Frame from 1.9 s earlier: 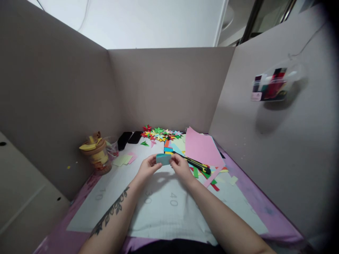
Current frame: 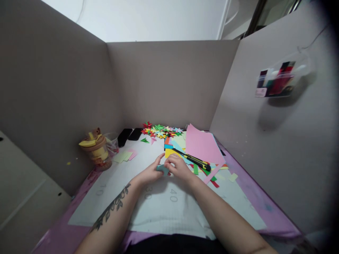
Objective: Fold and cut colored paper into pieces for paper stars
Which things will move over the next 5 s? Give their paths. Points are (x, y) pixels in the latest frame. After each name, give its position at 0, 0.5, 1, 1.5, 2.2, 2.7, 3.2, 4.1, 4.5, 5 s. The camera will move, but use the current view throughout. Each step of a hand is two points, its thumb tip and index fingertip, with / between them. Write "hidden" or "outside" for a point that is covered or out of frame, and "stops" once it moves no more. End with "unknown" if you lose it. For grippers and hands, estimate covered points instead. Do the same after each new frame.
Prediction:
small light blue folded paper: (163, 170) (161, 169) (159, 168) (160, 167) (161, 170) (161, 171) (163, 165) (161, 167) (160, 168) (163, 157)
left hand: (162, 174)/(165, 154) (158, 158)/(164, 153) (152, 153)/(165, 154) (151, 153)/(164, 152) (155, 155)/(165, 155) (156, 155)/(166, 156) (161, 158)/(162, 157) (159, 158)/(160, 160) (160, 159)/(161, 159) (163, 161)/(161, 156)
right hand: (164, 164)/(165, 169) (167, 162)/(167, 162) (165, 166)/(162, 161) (167, 165)/(164, 165) (166, 163)/(166, 165) (166, 163)/(167, 163) (169, 160)/(170, 161) (166, 159)/(165, 163) (164, 162)/(162, 160) (169, 156)/(171, 157)

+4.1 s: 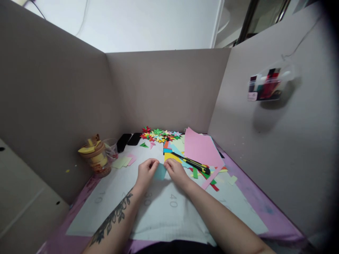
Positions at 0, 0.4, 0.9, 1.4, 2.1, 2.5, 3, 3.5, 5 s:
small light blue folded paper: (160, 171) (159, 173) (162, 162) (160, 163) (162, 163) (161, 163) (160, 165) (162, 162) (161, 170)
left hand: (158, 162)/(159, 165) (159, 163)/(160, 163) (161, 165)/(159, 161) (162, 166)/(157, 164) (159, 165)/(157, 164) (157, 169)/(156, 159) (156, 161)/(158, 162) (160, 166)/(159, 166) (160, 165)/(158, 169)
right hand: (165, 163)/(164, 168) (163, 166)/(161, 165) (168, 160)/(169, 161) (166, 162)/(167, 163) (166, 161)/(168, 163) (166, 161)/(167, 163) (165, 163)/(166, 164) (167, 161)/(169, 163) (165, 165)/(166, 166)

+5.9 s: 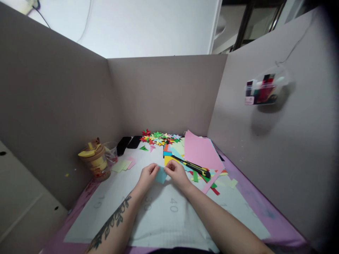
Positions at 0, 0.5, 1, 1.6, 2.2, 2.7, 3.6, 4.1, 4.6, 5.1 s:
small light blue folded paper: (161, 175) (161, 171) (161, 170) (163, 167) (163, 166) (162, 174) (159, 171) (160, 167) (161, 173) (143, 165)
left hand: (160, 167)/(157, 174) (161, 170)/(158, 173) (155, 163)/(154, 170) (160, 169)/(158, 171) (158, 167)/(157, 172) (162, 169)/(162, 173) (159, 175)/(159, 176) (162, 172)/(161, 171) (159, 168)/(160, 169) (140, 160)/(142, 161)
right hand: (165, 168)/(166, 169) (166, 168)/(168, 171) (166, 166)/(170, 169) (168, 163)/(171, 166) (168, 163)/(171, 166) (165, 168)/(164, 171) (164, 174)/(159, 162) (166, 167)/(166, 170) (163, 169)/(163, 172) (168, 167)/(166, 171)

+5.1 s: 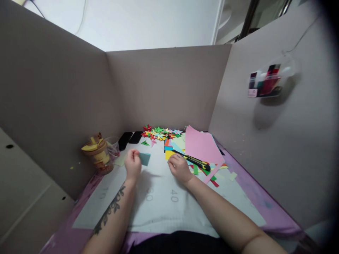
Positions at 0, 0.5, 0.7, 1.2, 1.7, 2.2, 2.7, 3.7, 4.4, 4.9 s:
small light blue folded paper: (144, 159) (158, 159) (161, 157) (162, 157) (154, 154) (152, 153) (143, 151) (145, 150) (145, 150) (148, 152)
black and yellow utility knife: (193, 160) (193, 160) (193, 160) (193, 160) (190, 157) (178, 151) (169, 154) (170, 153) (172, 150) (170, 152)
left hand: (141, 154)/(143, 155) (151, 156)/(153, 157) (157, 162)/(156, 166) (156, 162)/(155, 166) (152, 161)/(152, 164) (152, 162)/(152, 163) (147, 157)/(146, 159) stops
right hand: (168, 161)/(167, 165) (164, 162)/(165, 164) (167, 160)/(168, 162) (162, 161)/(162, 163) (192, 161)/(189, 157) (183, 156)/(179, 149) (179, 159)/(175, 151) (180, 158)/(176, 152) (182, 157)/(179, 149) (179, 158)/(176, 151)

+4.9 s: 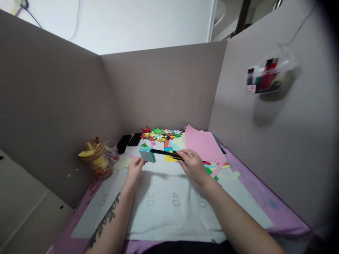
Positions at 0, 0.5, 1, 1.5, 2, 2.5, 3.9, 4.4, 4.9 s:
small light blue folded paper: (147, 155) (152, 168) (154, 174) (152, 177) (151, 178) (150, 178) (150, 178) (150, 177) (150, 172)
black and yellow utility knife: (170, 155) (172, 168) (169, 171) (167, 171) (164, 174) (162, 175) (164, 181) (162, 186) (179, 159)
left hand: (145, 160)/(146, 162) (147, 166)/(146, 171) (155, 171)/(159, 169) (152, 176)/(155, 172) (149, 175)/(152, 175) (151, 173)/(152, 173) (148, 177)/(153, 174) (148, 177)/(152, 173) (149, 168)/(146, 166)
right hand: (180, 160)/(176, 153) (178, 170)/(173, 166) (175, 172)/(170, 168) (171, 172)/(165, 169) (168, 174)/(163, 171) (165, 176)/(160, 173) (168, 182)/(163, 178) (166, 188)/(160, 184) (183, 160)/(177, 155)

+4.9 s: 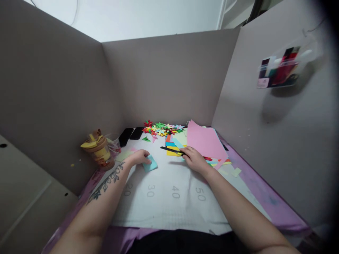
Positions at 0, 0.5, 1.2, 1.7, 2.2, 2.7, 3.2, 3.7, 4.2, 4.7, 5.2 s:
small light blue folded paper: (150, 164) (153, 160) (151, 162) (151, 162) (151, 163) (151, 164) (151, 164) (151, 163) (149, 174) (152, 173) (163, 160)
black and yellow utility knife: (180, 152) (179, 157) (175, 164) (165, 162) (168, 166) (166, 169) (162, 172) (194, 148) (199, 152) stops
left hand: (149, 160)/(147, 159) (151, 162)/(151, 165) (147, 162)/(149, 162) (152, 161)/(150, 162) (152, 162)/(150, 162) (152, 163)/(150, 162) (152, 162)/(150, 162) (151, 161)/(147, 157) (147, 171)/(150, 165) (151, 174)/(152, 169) (159, 159)/(156, 153)
right hand: (184, 154)/(178, 149) (181, 160)/(177, 156) (176, 165)/(173, 162) (167, 164)/(164, 161) (171, 167)/(167, 165) (168, 170)/(166, 167) (164, 174)/(160, 171) (194, 149)/(192, 146) (170, 164)/(165, 158) (169, 164)/(165, 160) (170, 161)/(167, 161)

